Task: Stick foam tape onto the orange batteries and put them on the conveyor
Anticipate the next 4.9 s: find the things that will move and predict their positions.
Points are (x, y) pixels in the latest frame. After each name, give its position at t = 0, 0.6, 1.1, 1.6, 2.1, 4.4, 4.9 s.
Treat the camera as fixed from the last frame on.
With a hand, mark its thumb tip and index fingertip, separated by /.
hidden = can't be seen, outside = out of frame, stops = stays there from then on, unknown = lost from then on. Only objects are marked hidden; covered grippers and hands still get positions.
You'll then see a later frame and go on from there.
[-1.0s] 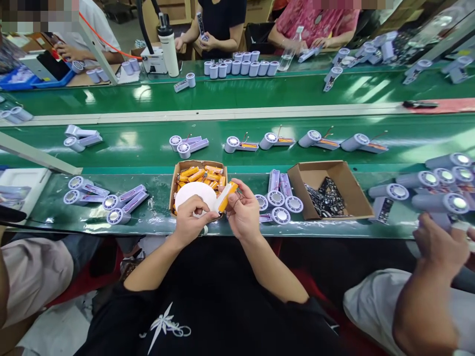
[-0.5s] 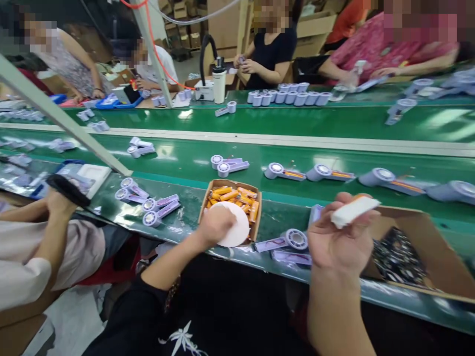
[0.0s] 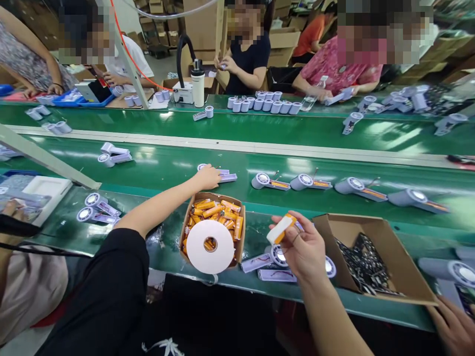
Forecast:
orange battery with foam tape: (281, 229) (230, 179) (232, 182) (234, 184) (235, 186) (278, 195) (278, 195)
white foam tape roll: (210, 246) (210, 246) (210, 246) (210, 246) (207, 251) (197, 219) (206, 228)
orange battery with foam tape: hidden hidden hidden hidden hidden (243, 199) (239, 223)
lavender handheld fan housing: (222, 177) (224, 187) (229, 188) (234, 187) (231, 184) (271, 193) (271, 193)
left hand: (215, 186)/(216, 183) (223, 181)/(223, 183) (228, 180)/(228, 183) (232, 177)/(233, 178) (192, 271)/(214, 243) (188, 236)/(200, 222) (193, 240)/(211, 232)
right hand: (285, 227)/(286, 215) (229, 182)/(228, 175) (232, 189)/(230, 183) (231, 188)/(228, 188) (239, 195)/(234, 185) (234, 197)/(234, 190) (235, 229)/(231, 215)

